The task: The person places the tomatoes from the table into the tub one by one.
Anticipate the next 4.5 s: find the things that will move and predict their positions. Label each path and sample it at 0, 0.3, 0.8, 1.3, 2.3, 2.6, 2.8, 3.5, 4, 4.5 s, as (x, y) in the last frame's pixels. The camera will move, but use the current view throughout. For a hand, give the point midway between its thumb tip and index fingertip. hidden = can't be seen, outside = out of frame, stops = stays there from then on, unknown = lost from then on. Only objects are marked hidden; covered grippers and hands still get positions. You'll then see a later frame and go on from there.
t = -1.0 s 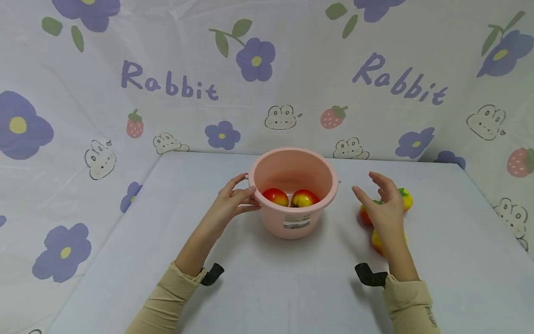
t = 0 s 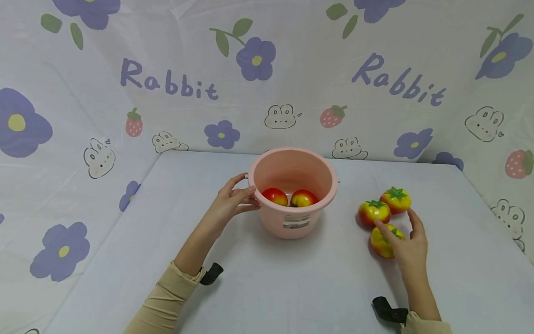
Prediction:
yellow-red tomato with green stem: (386, 240) (387, 240) (386, 240) (388, 239) (398, 209) (392, 199) (385, 188) (344, 160) (318, 156) (301, 159)
right hand: (388, 211) (384, 213) (379, 214) (381, 213) (383, 187) (377, 178) (370, 170) (332, 146) (308, 144) (291, 149)

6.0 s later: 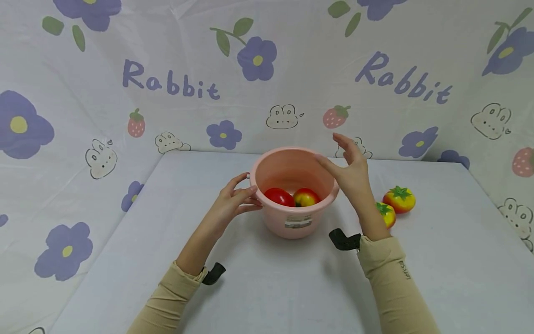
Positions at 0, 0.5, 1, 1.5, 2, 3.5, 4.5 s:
yellow-red tomato with green stem: (400, 199) (400, 199) (400, 199) (400, 199) (399, 199) (396, 183) (357, 159)
right hand: (325, 147) (357, 152) (384, 163) (393, 179) (393, 187) (387, 172) (348, 150)

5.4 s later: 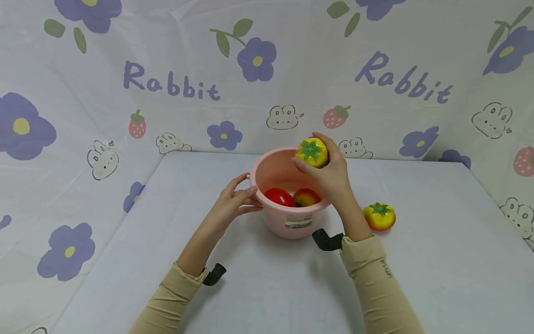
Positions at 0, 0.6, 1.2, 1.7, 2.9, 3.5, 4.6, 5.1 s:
yellow-red tomato with green stem: (312, 154) (292, 160) (293, 179) stops
yellow-red tomato with green stem: (379, 216) (379, 216) (379, 216) (379, 216) (379, 216) (379, 216) (378, 215) (378, 197)
right hand: (306, 149) (288, 155) (285, 158) (295, 155) (358, 172) (376, 189) (368, 195) (367, 179)

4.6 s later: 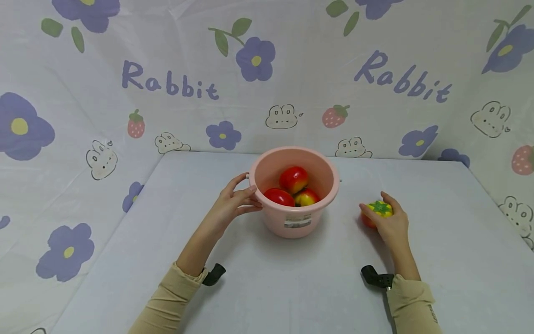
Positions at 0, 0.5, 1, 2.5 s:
yellow-red tomato with green stem: (377, 214) (377, 197) (367, 173) (305, 154)
right hand: (368, 194) (367, 178) (356, 156) (297, 146)

